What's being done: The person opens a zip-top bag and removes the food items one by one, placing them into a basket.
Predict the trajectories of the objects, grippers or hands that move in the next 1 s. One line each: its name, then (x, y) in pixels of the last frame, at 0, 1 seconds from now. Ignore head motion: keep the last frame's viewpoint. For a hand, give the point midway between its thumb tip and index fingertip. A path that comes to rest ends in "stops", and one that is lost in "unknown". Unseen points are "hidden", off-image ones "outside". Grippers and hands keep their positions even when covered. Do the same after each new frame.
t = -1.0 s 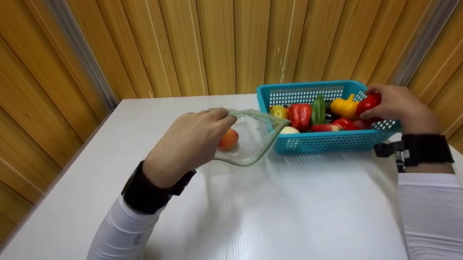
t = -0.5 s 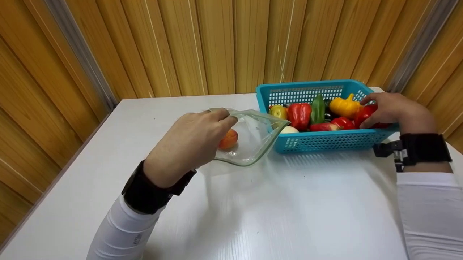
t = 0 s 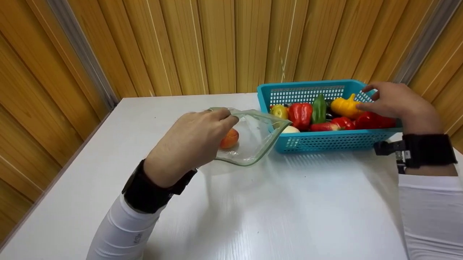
right hand: (364, 101) (326, 99)

